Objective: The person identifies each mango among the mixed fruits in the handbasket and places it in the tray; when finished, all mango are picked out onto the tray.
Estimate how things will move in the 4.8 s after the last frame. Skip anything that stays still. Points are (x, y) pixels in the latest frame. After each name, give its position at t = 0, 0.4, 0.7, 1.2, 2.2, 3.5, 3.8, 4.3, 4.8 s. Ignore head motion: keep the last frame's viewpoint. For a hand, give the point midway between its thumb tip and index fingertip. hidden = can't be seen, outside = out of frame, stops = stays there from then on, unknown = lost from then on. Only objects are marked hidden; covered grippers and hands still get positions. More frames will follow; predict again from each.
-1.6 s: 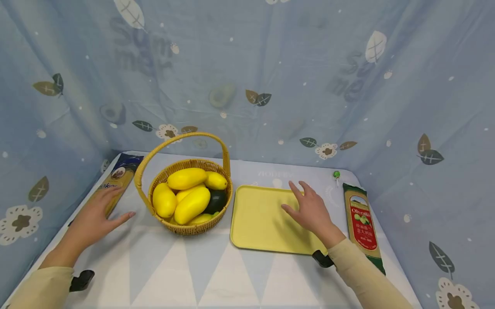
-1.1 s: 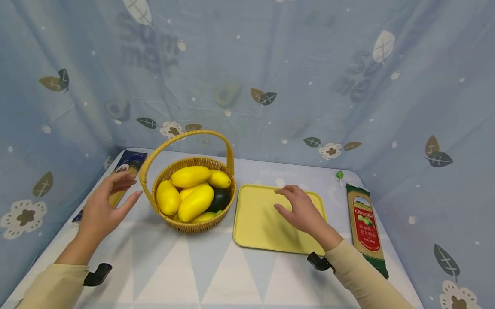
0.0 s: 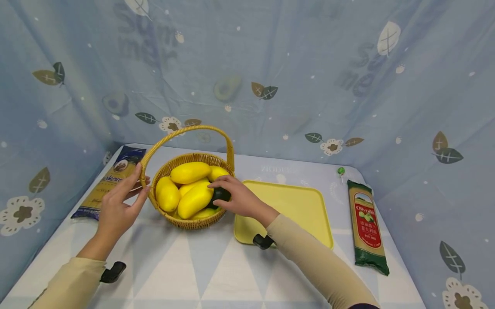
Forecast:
yellow mango: (195, 200) (194, 202) (196, 203) (203, 202) (262, 189) (253, 192) stops
right hand: (208, 196) (195, 198) (197, 200) (206, 201) (262, 189) (254, 192) (248, 185) (219, 175) (192, 170)

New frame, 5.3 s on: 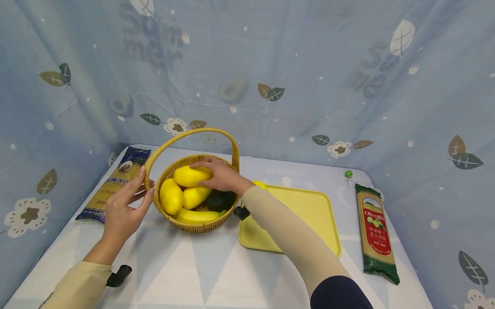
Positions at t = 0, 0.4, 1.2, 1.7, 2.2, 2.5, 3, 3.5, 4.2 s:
yellow mango: (193, 176) (194, 176) (235, 180) (287, 187) (293, 197) stops
right hand: (192, 175) (193, 176) (237, 183) (287, 189) (293, 200) (294, 200) (285, 193) (247, 194) (188, 200)

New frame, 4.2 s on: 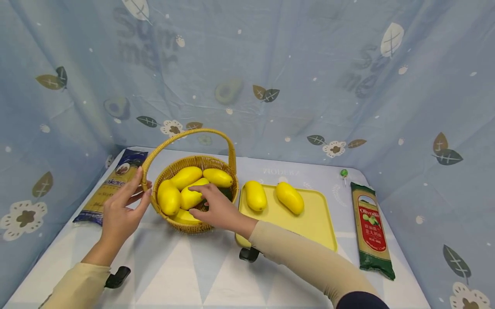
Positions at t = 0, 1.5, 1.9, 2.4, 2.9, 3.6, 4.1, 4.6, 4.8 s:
yellow mango: (169, 197) (170, 197) (173, 198) (190, 196) (236, 193) (314, 195) (319, 203) stops
right hand: (186, 201) (166, 203) (169, 204) (188, 201) (236, 199) (314, 200) (320, 206) stops

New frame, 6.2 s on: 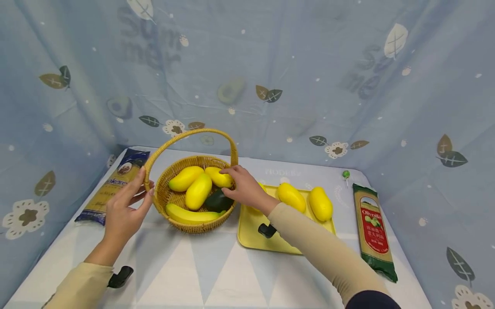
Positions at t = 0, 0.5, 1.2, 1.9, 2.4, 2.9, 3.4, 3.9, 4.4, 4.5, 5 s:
yellow mango: (218, 177) (214, 175) (210, 174) (215, 174) (240, 191) (260, 225) stops
right hand: (218, 181) (211, 179) (208, 176) (213, 172) (241, 190) (259, 223) (257, 229) (262, 224) (261, 211) (257, 206) (220, 189)

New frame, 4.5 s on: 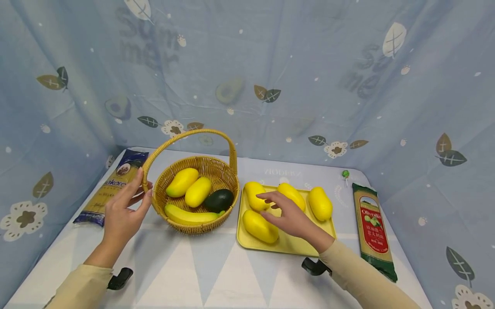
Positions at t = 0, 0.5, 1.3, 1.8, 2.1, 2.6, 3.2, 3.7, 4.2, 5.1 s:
yellow mango: (198, 192) (198, 192) (195, 194) (190, 197) (189, 196) (200, 190) (261, 197) (292, 221) (294, 227) (294, 227)
right hand: (256, 206) (219, 189) (194, 193) (188, 197) (187, 197) (198, 189) (260, 196) (288, 219) (291, 226) (275, 205)

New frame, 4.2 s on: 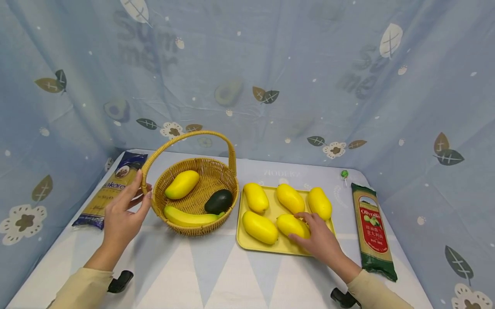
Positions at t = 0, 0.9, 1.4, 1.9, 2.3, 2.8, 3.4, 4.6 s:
yellow mango: (182, 185) (182, 185) (182, 185) (182, 185) (181, 185) (180, 190) (184, 191) (262, 197)
right hand: (290, 226) (275, 206) (232, 193) (197, 180) (185, 180) (178, 188) (181, 191) (260, 196)

